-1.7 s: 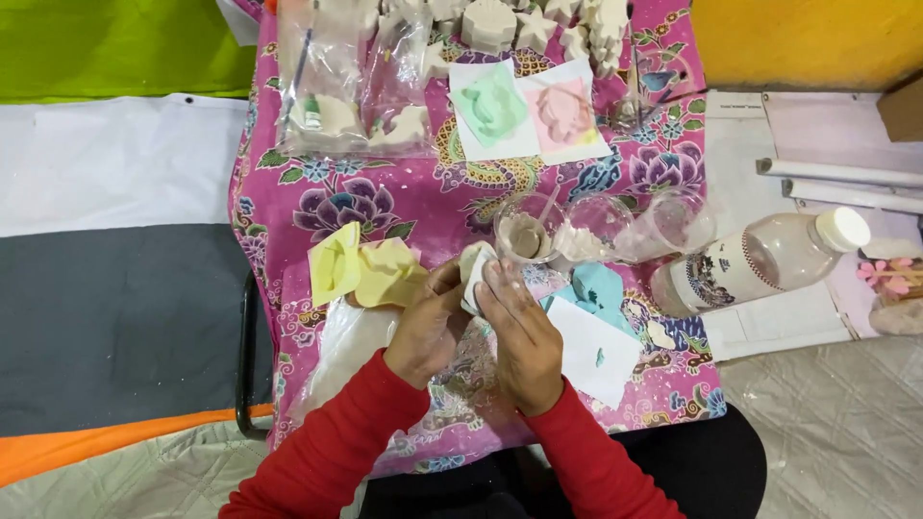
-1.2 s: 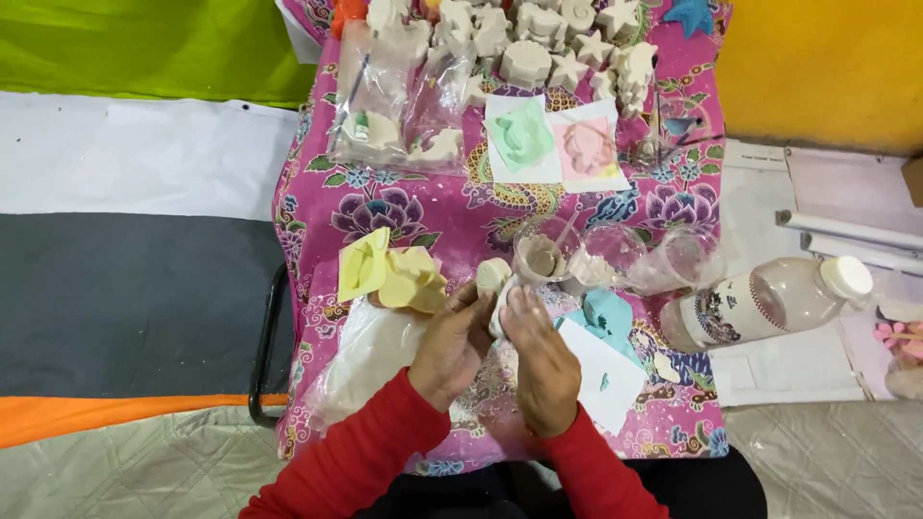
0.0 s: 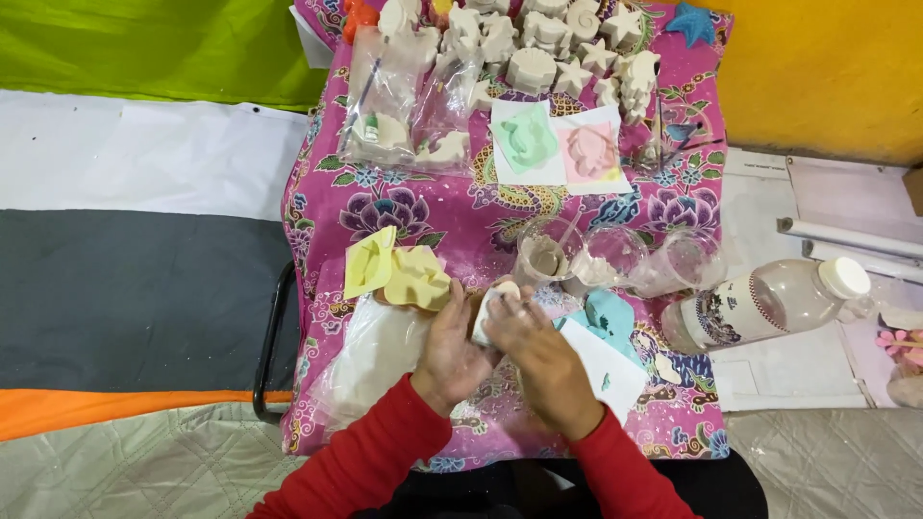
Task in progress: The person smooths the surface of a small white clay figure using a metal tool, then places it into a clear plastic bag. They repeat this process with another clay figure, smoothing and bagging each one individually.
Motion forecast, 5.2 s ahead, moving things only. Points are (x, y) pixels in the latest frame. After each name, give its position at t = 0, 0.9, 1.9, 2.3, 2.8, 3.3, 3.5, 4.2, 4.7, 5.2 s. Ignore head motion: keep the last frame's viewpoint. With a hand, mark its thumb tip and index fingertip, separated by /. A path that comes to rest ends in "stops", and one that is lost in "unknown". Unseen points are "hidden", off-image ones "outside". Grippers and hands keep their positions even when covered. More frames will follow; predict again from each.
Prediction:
small white clay figure: (496, 298) (500, 310) (530, 328) (538, 348) (535, 353) (536, 356) (536, 365) (536, 361) (591, 359) (566, 365)
small gray and white sanding piece: (486, 317) hidden (613, 339) stops
clear plastic bag: (369, 363) (369, 363) (369, 363) (369, 363) (379, 357) (415, 328) (462, 329) (498, 353) (513, 350) (516, 346)
left hand: (454, 282)/(505, 283) (477, 288)/(504, 290) (524, 331)/(530, 308) (386, 330)/(364, 316) (364, 347)/(356, 323) (390, 337)/(384, 330) (433, 341)/(427, 333) (494, 324)/(493, 300) (477, 335)/(515, 318) (488, 330)/(487, 320)
right hand: (505, 341)/(484, 327) (530, 405)/(505, 376) (527, 351)/(536, 315) (541, 358)/(542, 333) (538, 367)/(540, 336) (544, 368)/(533, 340) (542, 389)/(534, 337) (539, 389)/(531, 338) (587, 389)/(586, 344) (563, 406)/(559, 364)

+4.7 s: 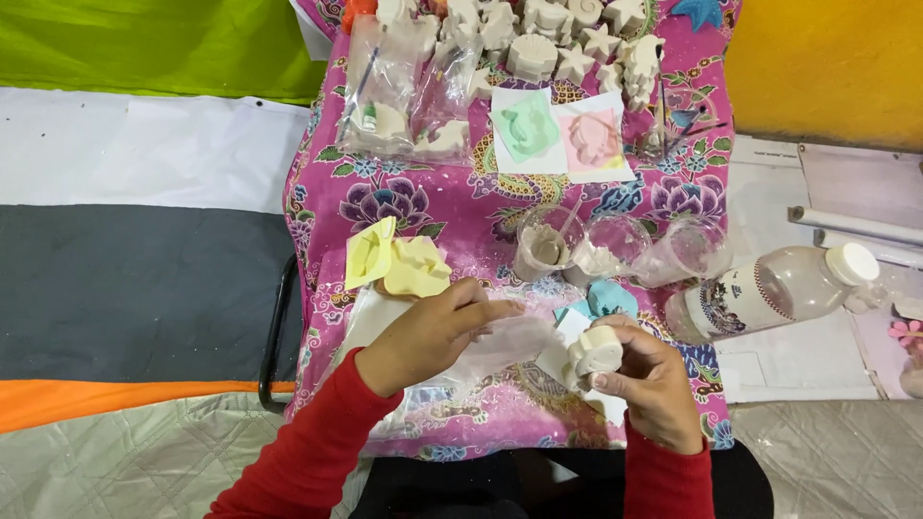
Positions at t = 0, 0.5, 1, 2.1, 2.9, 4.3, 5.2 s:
small white clay figure: (596, 353) (569, 359) (549, 365) (564, 356) (574, 316) (551, 341) (551, 357)
clear plastic bag: (512, 342) (514, 338) (503, 345) (507, 345) (520, 345) (507, 376) (513, 377)
left hand: (480, 328)/(517, 311) (491, 323)/(489, 313) (495, 336)/(508, 310) (480, 322)/(486, 316) (503, 312)/(507, 323) (521, 326)/(522, 317) (540, 335)/(535, 313)
right hand: (590, 384)/(590, 339) (565, 399)/(562, 358) (548, 401)/(540, 352) (555, 390)/(555, 348) (556, 349)/(578, 301) (556, 366)/(566, 318) (552, 366)/(549, 338)

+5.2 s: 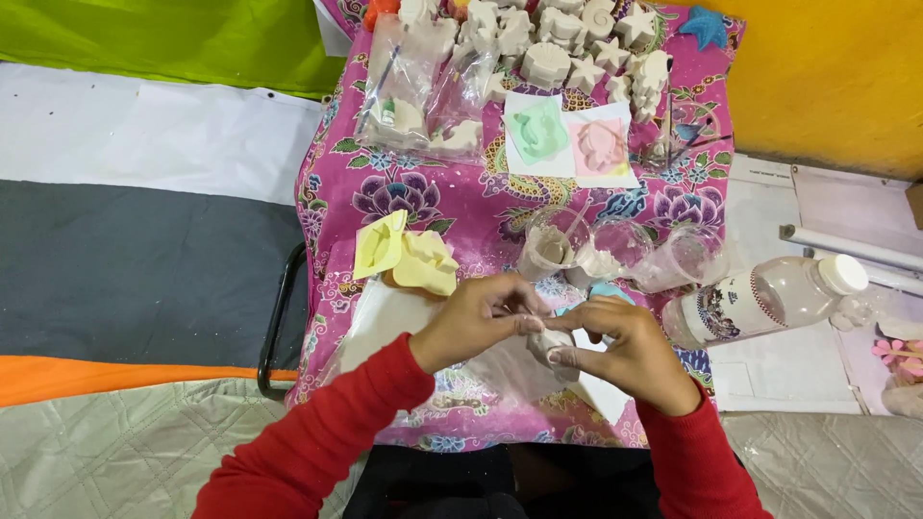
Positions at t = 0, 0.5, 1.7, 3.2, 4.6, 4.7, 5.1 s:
small white clay figure: (551, 347) (542, 346) (548, 346) (539, 331) (632, 290) (631, 297) (638, 302)
clear plastic bag: (519, 360) (515, 368) (515, 361) (506, 357) (574, 291) (575, 297) (577, 301)
left hand: (541, 326)/(536, 305) (529, 315)/(526, 317) (550, 314)/(544, 318) (535, 336)/(532, 303) (496, 312)/(505, 295) (504, 316)/(503, 291) (503, 315)/(500, 300)
right hand: (551, 357)/(550, 329) (547, 355)/(546, 325) (553, 347)/(553, 330) (555, 317)/(561, 318) (628, 308)/(661, 279) (626, 317)/(657, 286) (629, 317)/(665, 292)

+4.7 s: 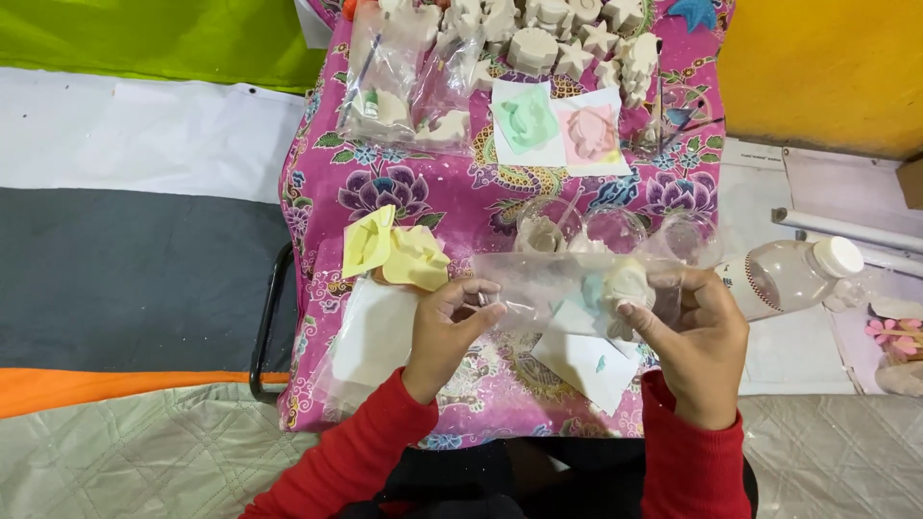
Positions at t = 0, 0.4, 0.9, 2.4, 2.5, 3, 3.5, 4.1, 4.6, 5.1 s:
small white clay figure: (627, 291) (635, 296) (624, 270) (573, 314) (563, 319) (527, 323) (541, 325) (558, 321) stops
clear plastic bag: (571, 293) (573, 297) (571, 284) (543, 323) (539, 328) (519, 321) (525, 316) (544, 311) (547, 302) (534, 312)
left hand: (499, 314)/(497, 289) (498, 313)/(495, 298) (498, 303)/(539, 256) (487, 297)/(559, 288) (479, 292)/(550, 283) (483, 280)/(529, 278) (498, 291)/(532, 283) (448, 305)/(545, 286) (547, 345)/(544, 334) (553, 363)/(553, 350)
right hand: (623, 312)/(654, 280) (626, 312)/(662, 286) (629, 293)/(645, 254) (611, 292)/(614, 298) (608, 298)/(613, 301) (607, 302)/(589, 308) (575, 340)/(563, 319) (574, 331)/(572, 325) (580, 341)/(572, 330) (580, 335)/(563, 334)

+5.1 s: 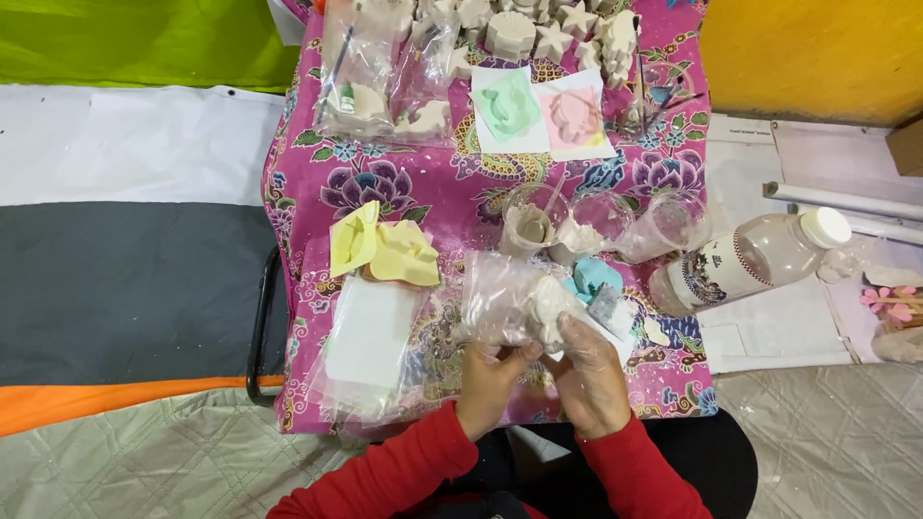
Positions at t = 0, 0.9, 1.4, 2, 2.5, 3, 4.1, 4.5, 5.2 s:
small white clay figure: (547, 310) (511, 297) (505, 293) (518, 299) (541, 297) (544, 301) (537, 296) (541, 284) (490, 306)
clear plastic bag: (519, 303) (499, 298) (498, 292) (502, 284) (527, 270) (530, 278) (524, 271) (515, 269) (502, 304)
left hand: (540, 353)/(540, 340) (505, 318)/(503, 292) (499, 311)/(496, 287) (505, 321)/(503, 281) (523, 327)/(514, 315) (511, 317)/(507, 320) (513, 335)/(517, 324) (507, 341)/(503, 326) (458, 301)/(501, 281)
right hand: (565, 323)/(549, 322) (553, 325)/(543, 304) (545, 321)/(541, 314) (533, 328)/(537, 300) (540, 319)/(559, 309) (546, 318)/(566, 306) (537, 326)/(556, 303) (548, 299)/(552, 286) (577, 283)/(566, 286)

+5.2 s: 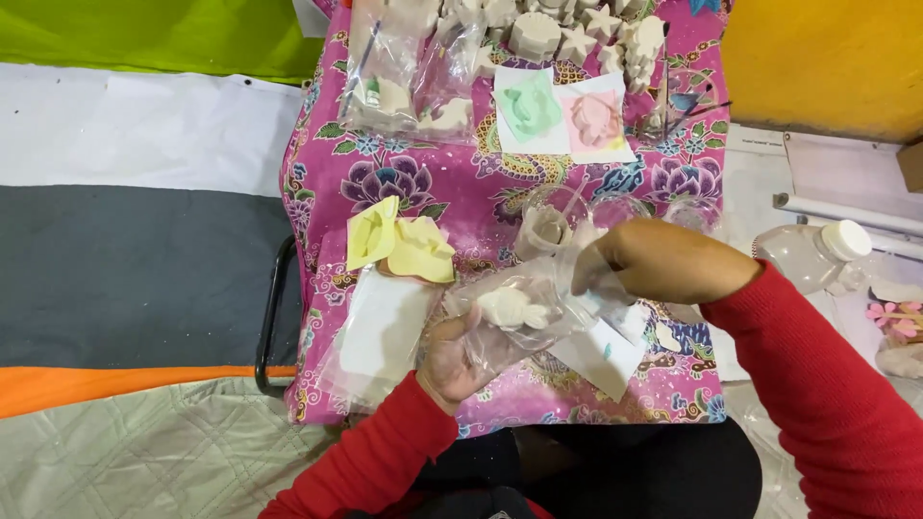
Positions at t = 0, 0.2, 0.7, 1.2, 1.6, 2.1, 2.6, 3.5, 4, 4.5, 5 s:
small white clay figure: (511, 308) (512, 317) (515, 321) (521, 330) (521, 345) (530, 334) (539, 312) (536, 310) (523, 306) (505, 315) (515, 308)
clear plastic bag: (522, 307) (526, 308) (516, 309) (514, 320) (514, 328) (516, 324) (534, 306) (530, 305) (517, 303) (501, 315) (513, 314)
left hand: (478, 302)/(520, 284) (469, 301)/(519, 284) (478, 297)/(523, 292) (489, 300)/(527, 299) (489, 297)/(512, 282) (490, 293)/(532, 284) (507, 324)/(506, 331) (510, 342)/(514, 331) (524, 351)/(511, 318) (511, 361)/(509, 318) (509, 310)/(513, 286)
right hand: (603, 290)/(589, 293) (614, 297)/(596, 298) (561, 325)/(549, 314) (555, 337)/(552, 318) (547, 356)/(544, 336) (557, 347)/(546, 332) (559, 321)/(554, 323) (559, 331)/(551, 299) (545, 336)/(534, 297) (540, 344)/(513, 297) (537, 320)/(526, 305)

